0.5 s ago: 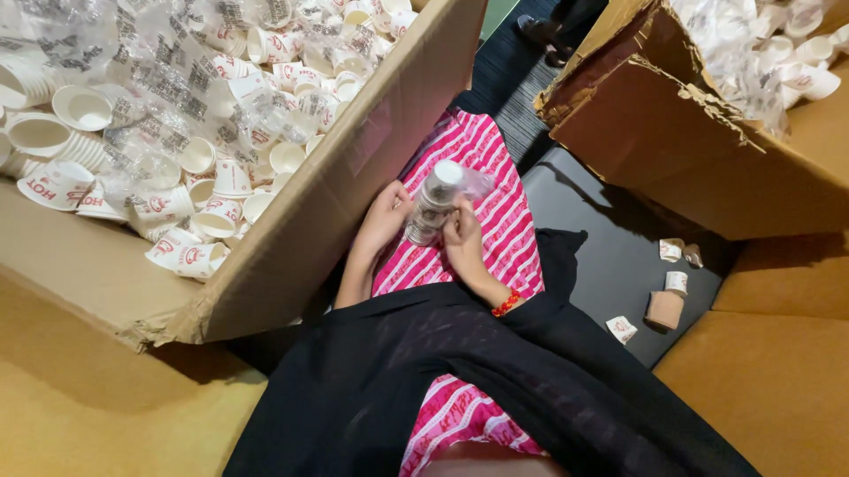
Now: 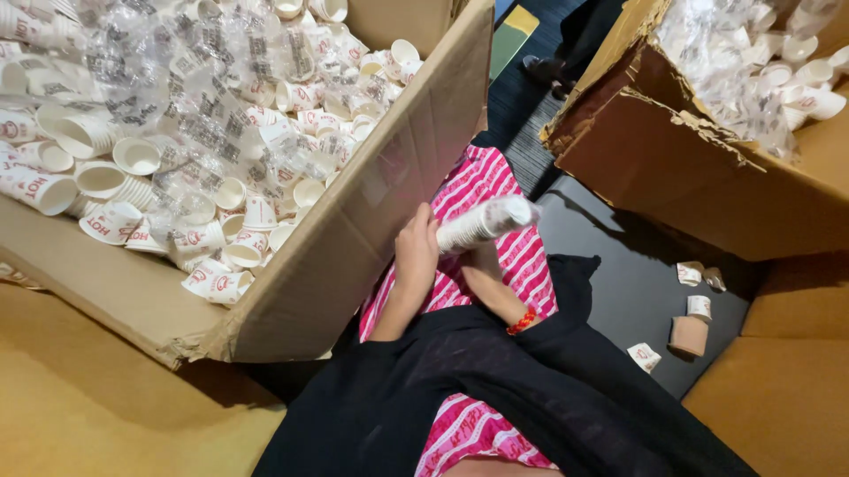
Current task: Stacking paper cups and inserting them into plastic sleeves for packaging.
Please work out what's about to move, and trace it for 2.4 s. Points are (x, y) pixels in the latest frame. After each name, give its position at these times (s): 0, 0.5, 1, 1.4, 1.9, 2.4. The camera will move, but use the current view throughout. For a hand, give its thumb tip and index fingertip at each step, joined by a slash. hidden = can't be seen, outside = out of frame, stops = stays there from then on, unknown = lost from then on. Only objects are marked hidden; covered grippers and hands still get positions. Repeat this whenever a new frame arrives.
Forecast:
stack of white paper cups in a clear plastic sleeve: (483, 224) (509, 271) (466, 293) (484, 286) (491, 284) (469, 253)
left hand: (436, 222)/(430, 221) (438, 216)/(437, 218) (440, 215)/(444, 215) (450, 221)/(449, 225) (446, 225)/(454, 215) (449, 227)/(452, 218)
right hand: (459, 250)/(455, 233) (476, 218)/(452, 221) (481, 224)/(462, 223) (483, 216)/(472, 220) (489, 208)/(480, 213) (485, 201)/(476, 205)

